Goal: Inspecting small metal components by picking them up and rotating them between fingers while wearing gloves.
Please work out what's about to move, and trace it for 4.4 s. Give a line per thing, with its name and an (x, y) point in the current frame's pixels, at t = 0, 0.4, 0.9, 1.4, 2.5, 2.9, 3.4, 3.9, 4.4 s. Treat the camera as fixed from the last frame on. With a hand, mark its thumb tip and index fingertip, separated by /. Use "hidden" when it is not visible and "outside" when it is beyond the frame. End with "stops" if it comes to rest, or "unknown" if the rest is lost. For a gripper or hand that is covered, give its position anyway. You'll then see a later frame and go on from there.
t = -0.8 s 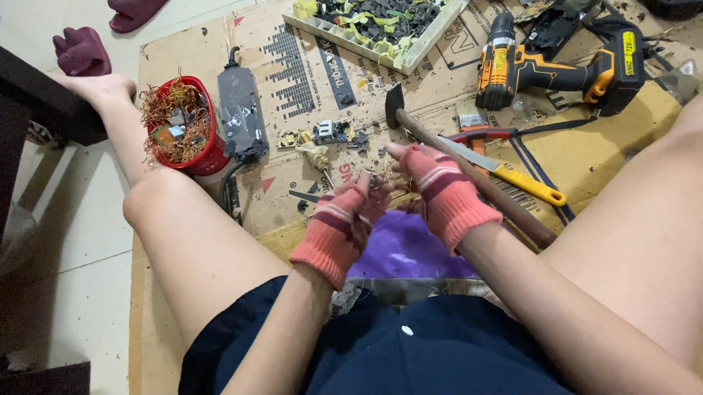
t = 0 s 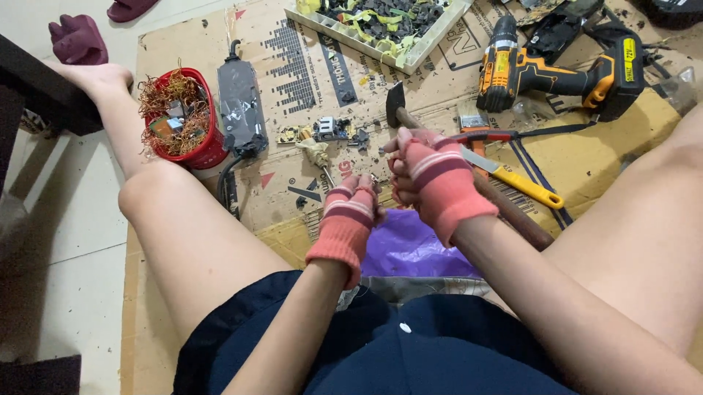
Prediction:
small metal coil component: (376, 191) (404, 201) (393, 207) (400, 205) (395, 203) (394, 205) (391, 207) (389, 210) (376, 202)
left hand: (370, 178)/(373, 182) (395, 179)/(406, 174) (397, 198)/(397, 189) (395, 193)/(406, 193) (405, 211)/(409, 211) (402, 208)/(404, 205) (404, 215)/(407, 208) (388, 214)/(384, 209) (374, 199)/(375, 210)
right hand: (401, 128)/(385, 139) (396, 147)/(394, 140) (392, 172)/(393, 183) (413, 174)/(405, 176) (395, 165)/(395, 181) (414, 165)/(410, 169) (422, 170)/(423, 162) (415, 161)/(424, 165) (404, 182)/(402, 175)

